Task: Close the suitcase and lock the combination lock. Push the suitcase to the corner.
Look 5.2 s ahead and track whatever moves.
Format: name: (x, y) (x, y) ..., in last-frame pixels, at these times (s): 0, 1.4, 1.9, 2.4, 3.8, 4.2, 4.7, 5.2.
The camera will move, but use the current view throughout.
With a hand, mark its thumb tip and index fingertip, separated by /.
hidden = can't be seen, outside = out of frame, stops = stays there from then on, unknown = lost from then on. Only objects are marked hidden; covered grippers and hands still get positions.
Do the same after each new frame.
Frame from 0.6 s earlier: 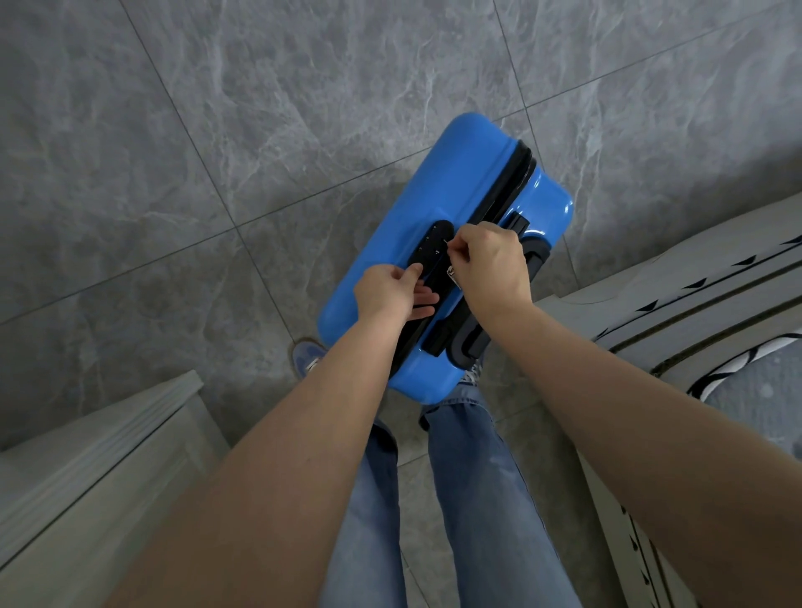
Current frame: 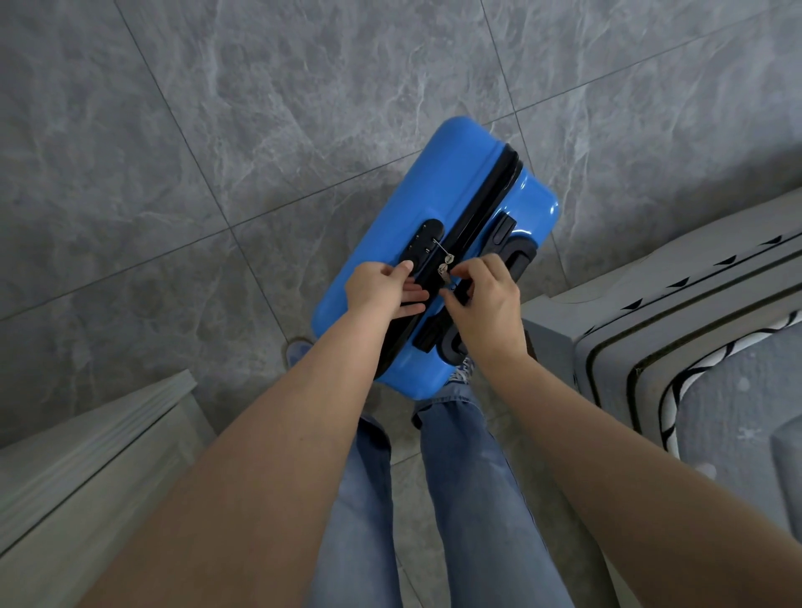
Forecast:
blue hard-shell suitcase: (437, 256) (437, 255) (438, 254) (437, 253) (444, 258) (435, 275) (375, 371) (314, 495)
left hand: (409, 264)/(414, 279) (408, 263)/(414, 279) (408, 263)/(413, 280) (405, 263)/(410, 280) (418, 276)/(431, 290) (453, 327)/(435, 306) (387, 418)/(372, 399) (350, 547)/(307, 525)
right hand: (448, 290)/(457, 279) (445, 267)/(442, 260) (441, 254)/(439, 250) (436, 253)/(435, 253) (514, 258)/(516, 209) (515, 273)/(494, 226) (461, 398)/(436, 335) (375, 443)/(356, 412)

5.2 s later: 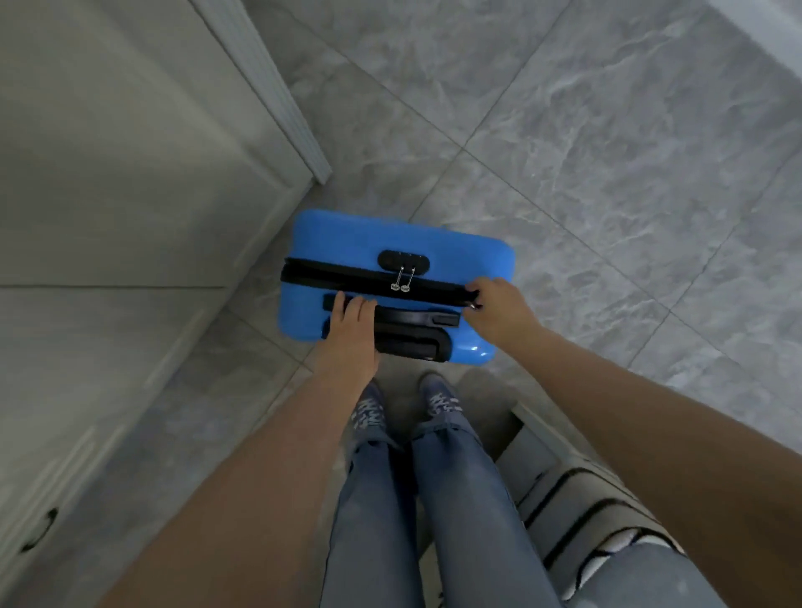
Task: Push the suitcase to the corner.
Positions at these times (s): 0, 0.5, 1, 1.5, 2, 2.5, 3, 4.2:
blue hard-shell suitcase: (396, 286) (323, 411) (243, 496) (161, 579) outside outside outside outside
left hand: (370, 339)/(368, 294) (302, 450)/(285, 421) (220, 527)/(206, 499) (180, 588)/outside outside outside outside outside
right hand: (467, 308)/(472, 284) (369, 416)/(359, 340) (278, 467)/(255, 414) (240, 568)/(169, 515) outside outside outside outside

